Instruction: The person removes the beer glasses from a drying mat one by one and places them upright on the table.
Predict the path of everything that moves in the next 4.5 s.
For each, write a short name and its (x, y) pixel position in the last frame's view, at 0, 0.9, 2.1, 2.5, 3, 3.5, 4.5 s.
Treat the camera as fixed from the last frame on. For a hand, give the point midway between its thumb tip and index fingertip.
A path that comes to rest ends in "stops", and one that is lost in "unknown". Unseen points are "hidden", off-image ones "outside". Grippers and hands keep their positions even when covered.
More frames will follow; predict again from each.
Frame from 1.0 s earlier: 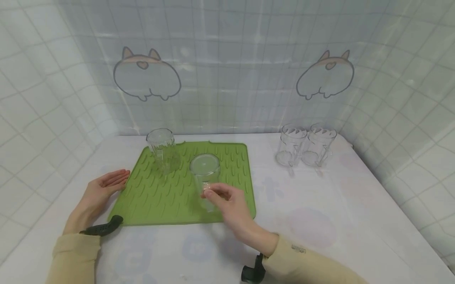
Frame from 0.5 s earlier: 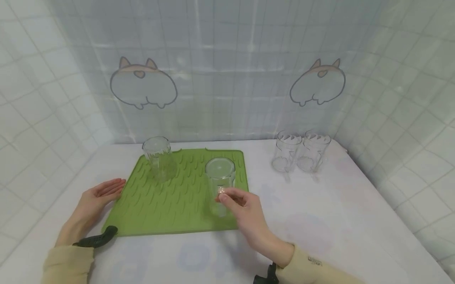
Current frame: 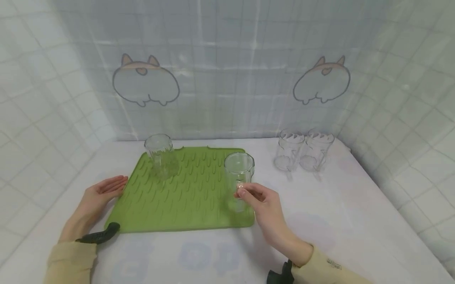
clear glass beer mug: (240, 178) (250, 168) (254, 166) (254, 166) (255, 165) (255, 165) (251, 165)
left hand: (114, 184) (113, 184) (114, 183) (114, 183) (112, 168) (113, 150) (184, 167)
right hand: (231, 191) (243, 182) (247, 181) stops

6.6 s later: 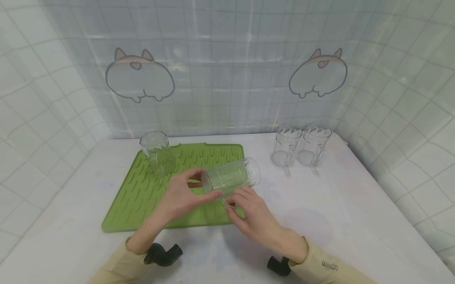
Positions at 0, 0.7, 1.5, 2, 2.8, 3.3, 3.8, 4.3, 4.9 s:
clear glass beer mug: (231, 177) (224, 169) (220, 166) (220, 167) (222, 177) (224, 176) (224, 175) (228, 172) (234, 169)
left hand: (207, 183) (198, 175) (195, 174) (197, 182) (205, 195) (206, 196) (207, 194) (189, 172) (117, 158)
right hand: (219, 210) (228, 192) (237, 183) (238, 181) (238, 186) (235, 188) (233, 189) (235, 187) (239, 186)

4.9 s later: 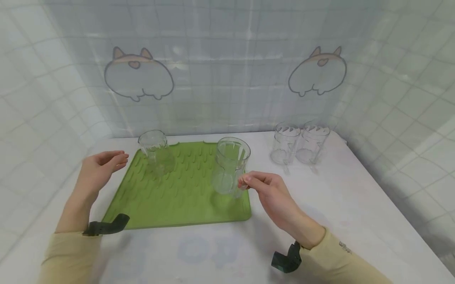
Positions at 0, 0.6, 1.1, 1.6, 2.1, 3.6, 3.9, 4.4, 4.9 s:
clear glass beer mug: (230, 166) (244, 172) (266, 171) (288, 173) (306, 174) (325, 171) (328, 171) stops
left hand: (116, 154) (112, 178) stops
right hand: (235, 182) (249, 189) (273, 190) (294, 189) (312, 188) (331, 182) (334, 181) (337, 180) (340, 179)

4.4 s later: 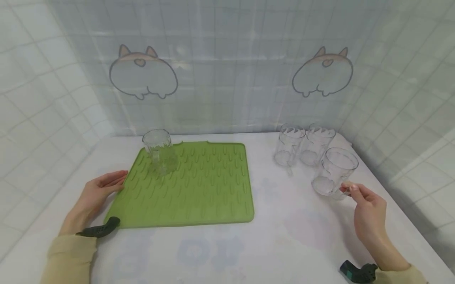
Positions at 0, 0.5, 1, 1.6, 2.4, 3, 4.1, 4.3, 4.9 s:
right hand: (342, 183) (345, 183) (346, 182) (351, 180) (343, 187) (303, 191) (221, 188) (206, 186) (173, 178)

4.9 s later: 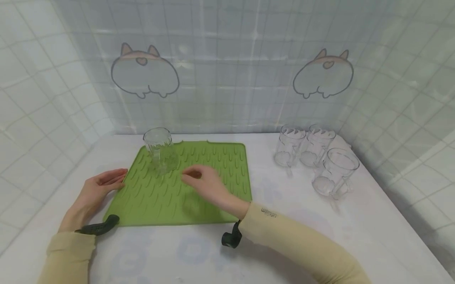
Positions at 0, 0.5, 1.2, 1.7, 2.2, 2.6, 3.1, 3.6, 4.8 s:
clear glass beer mug: (161, 150) (161, 150) (161, 150) (161, 150) (160, 148) (159, 149) (160, 151) (160, 153) (173, 161)
right hand: (173, 176) (157, 169) (153, 159) (147, 159) (145, 156) (144, 157) (144, 160) (147, 162) (162, 174)

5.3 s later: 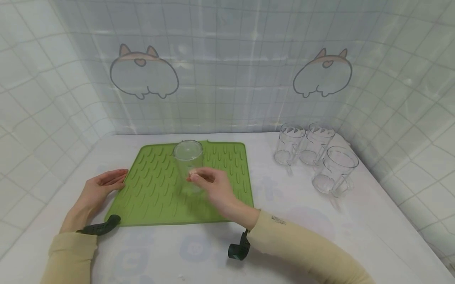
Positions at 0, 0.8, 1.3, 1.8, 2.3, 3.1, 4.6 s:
clear glass beer mug: (190, 163) (212, 171) (227, 172) (237, 172) (240, 168) (241, 167) (236, 175)
left hand: (116, 177) (115, 177) (116, 177) (116, 177) (119, 173) (161, 160) (203, 175)
right hand: (181, 177) (206, 187) (221, 187) (233, 186) (235, 184) (236, 186) (229, 198)

